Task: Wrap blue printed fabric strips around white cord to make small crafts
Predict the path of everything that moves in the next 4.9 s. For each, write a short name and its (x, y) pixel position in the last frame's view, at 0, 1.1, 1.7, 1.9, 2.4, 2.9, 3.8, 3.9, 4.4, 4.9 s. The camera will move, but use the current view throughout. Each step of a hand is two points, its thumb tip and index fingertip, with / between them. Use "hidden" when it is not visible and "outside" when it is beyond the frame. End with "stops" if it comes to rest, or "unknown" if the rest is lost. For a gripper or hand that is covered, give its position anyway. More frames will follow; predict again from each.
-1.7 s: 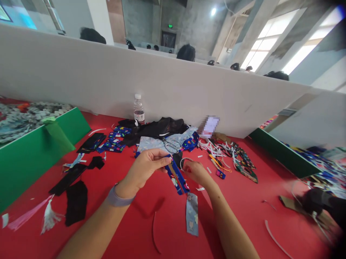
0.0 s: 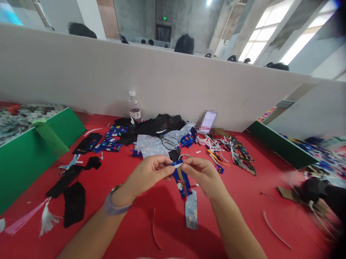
blue printed fabric strip: (182, 180) (176, 165) (180, 167) (178, 164) (180, 169) (179, 173) (176, 173) (175, 173) (177, 171) (176, 176)
curled white tape strip: (183, 156) (185, 148) (195, 145) (204, 163) (193, 186) (191, 187) (190, 189) (190, 189) (191, 191) (196, 188)
left hand: (177, 168)/(177, 171) (167, 154)/(169, 150) (171, 158)/(168, 155) (170, 156)/(172, 154) (180, 167)/(182, 164) (181, 171)/(184, 168) (182, 172)/(183, 169) (182, 172)/(184, 169) (182, 174)/(181, 164) (180, 164)/(181, 160)
right hand: (180, 164)/(179, 169) (190, 153)/(189, 151) (201, 151)/(198, 152) (213, 154)/(209, 156) (188, 173)/(186, 176) (186, 171)/(186, 174) (185, 171)/(185, 174) (185, 171)/(185, 174) (188, 170)/(187, 172) (196, 169)/(197, 174)

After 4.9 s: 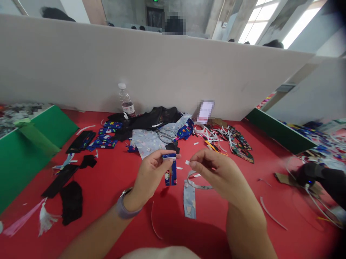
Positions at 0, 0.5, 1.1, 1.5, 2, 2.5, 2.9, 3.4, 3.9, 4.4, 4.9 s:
blue printed fabric strip: (170, 170) (176, 165) (176, 166) (176, 166) (172, 171) (172, 173) (169, 168) (168, 169) (170, 175) (170, 168) (176, 170)
curled white tape strip: (191, 181) (186, 177) (184, 179) (183, 178) (177, 165) (184, 174) (186, 179) (187, 182) (181, 165) (184, 163) (189, 143)
left hand: (174, 157)/(175, 153) (178, 165)/(186, 159) (176, 167)/(182, 175) (175, 166)/(181, 175) (170, 160)/(178, 167) (171, 160)/(176, 171) (178, 164)/(179, 170) (181, 165)/(180, 169) (175, 164)/(178, 162) (174, 168)/(178, 168) (179, 170)/(182, 169)
right hand: (191, 162)/(192, 167) (185, 165)/(182, 166) (182, 166)/(181, 169) (181, 165)/(180, 168) (185, 166)/(177, 161) (184, 165)/(182, 168) (185, 167)/(184, 172) (186, 168)/(185, 174) (188, 164)/(182, 154) (190, 164)/(187, 164) (194, 162)/(185, 157)

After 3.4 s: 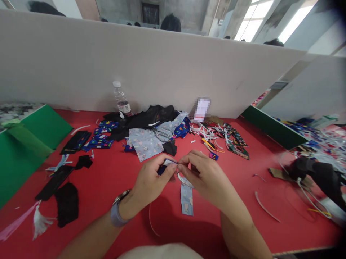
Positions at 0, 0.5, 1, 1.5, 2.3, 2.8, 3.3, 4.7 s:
blue printed fabric strip: (164, 168) (167, 173) (166, 167) (172, 168) (172, 163) (168, 162) (167, 161) (171, 163)
curled white tape strip: (183, 180) (177, 163) (180, 161) (185, 141) (180, 153) (174, 137) (177, 143) (176, 137)
left hand: (177, 164)/(176, 167) (172, 162)/(174, 160) (170, 166)/(174, 166) (175, 168)/(178, 167) (172, 166)/(176, 164) (168, 164)/(170, 161) (167, 163)/(172, 158) (162, 153)/(163, 155)
right hand: (182, 166)/(181, 172) (184, 162)/(178, 152) (186, 162)/(183, 162) (190, 160)/(181, 155) (184, 160)/(180, 158) (181, 160)/(180, 160) (179, 160)/(177, 157) (182, 157)/(181, 159)

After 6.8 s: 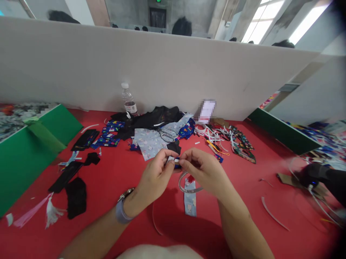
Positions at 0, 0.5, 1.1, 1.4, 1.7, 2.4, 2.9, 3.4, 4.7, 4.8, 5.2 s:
blue printed fabric strip: (175, 164) (176, 165) (175, 165) (176, 158) (176, 158) (177, 160) (178, 161) (181, 165) (175, 172) (176, 172) (178, 176)
curled white tape strip: (183, 187) (181, 186) (178, 185) (188, 173) (188, 159) (190, 159) (191, 160) (195, 167) (184, 185) (182, 185) (180, 187)
left hand: (174, 160)/(177, 157) (175, 161)/(177, 157) (174, 160)/(175, 158) (167, 153)/(167, 152) (166, 152)/(165, 151) (166, 153)/(165, 153) (166, 155)/(165, 155) (167, 159)/(164, 160) (174, 172)/(181, 174) (176, 172)/(180, 175) (177, 170)/(182, 172)
right hand: (181, 161)/(182, 164) (181, 161)/(181, 163) (179, 162)/(178, 163) (195, 164)/(188, 159) (199, 161)/(197, 163) (198, 160)/(197, 164) (197, 162)/(197, 165) (204, 169)/(199, 169) (191, 177)/(190, 179) (191, 177)/(190, 179) (187, 180)/(182, 171)

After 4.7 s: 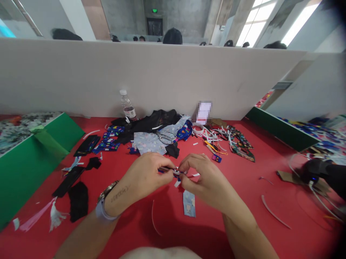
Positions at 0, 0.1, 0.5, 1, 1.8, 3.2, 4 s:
blue printed fabric strip: (170, 171) (171, 171) (173, 175) (168, 178) (164, 172) (161, 168) (155, 155)
curled white tape strip: (178, 183) (177, 183) (175, 185) (162, 186) (172, 150) (177, 143) (191, 135)
left hand: (169, 171)/(176, 173) (171, 171)/(175, 174) (172, 169)/(178, 171) (167, 173)/(168, 179) (161, 168)/(160, 178) (158, 163)/(163, 171) (158, 138)/(162, 140)
right hand: (185, 176)/(184, 177) (185, 175)/(183, 177) (182, 179)/(177, 170) (175, 179)/(175, 184) (184, 165)/(176, 169) (177, 167)/(177, 173) (200, 147)/(198, 143)

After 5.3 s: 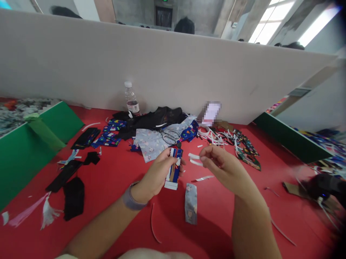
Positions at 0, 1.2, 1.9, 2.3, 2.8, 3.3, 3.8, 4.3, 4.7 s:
blue printed fabric strip: (174, 168) (177, 163) (179, 163) (179, 163) (179, 165) (177, 181) (176, 181) (176, 181) (179, 188)
curled white tape strip: (195, 159) (189, 179) (188, 170) (188, 171) (188, 171) (189, 173) (188, 174) (186, 169) (184, 168)
left hand: (179, 160)/(180, 156) (183, 164)/(185, 164) (184, 163)/(185, 168) (185, 163)/(186, 169) (185, 164)/(186, 169) (185, 162)/(185, 172) (185, 163)/(183, 169) (188, 168)/(187, 166) (185, 172)/(182, 160)
right hand: (202, 157)/(201, 160) (190, 161)/(191, 166) (189, 162)/(190, 167) (190, 163)/(191, 168) (190, 164)/(191, 169) (191, 164)/(191, 168) (189, 164)/(190, 169) (189, 167)/(189, 169) (190, 168)/(189, 171)

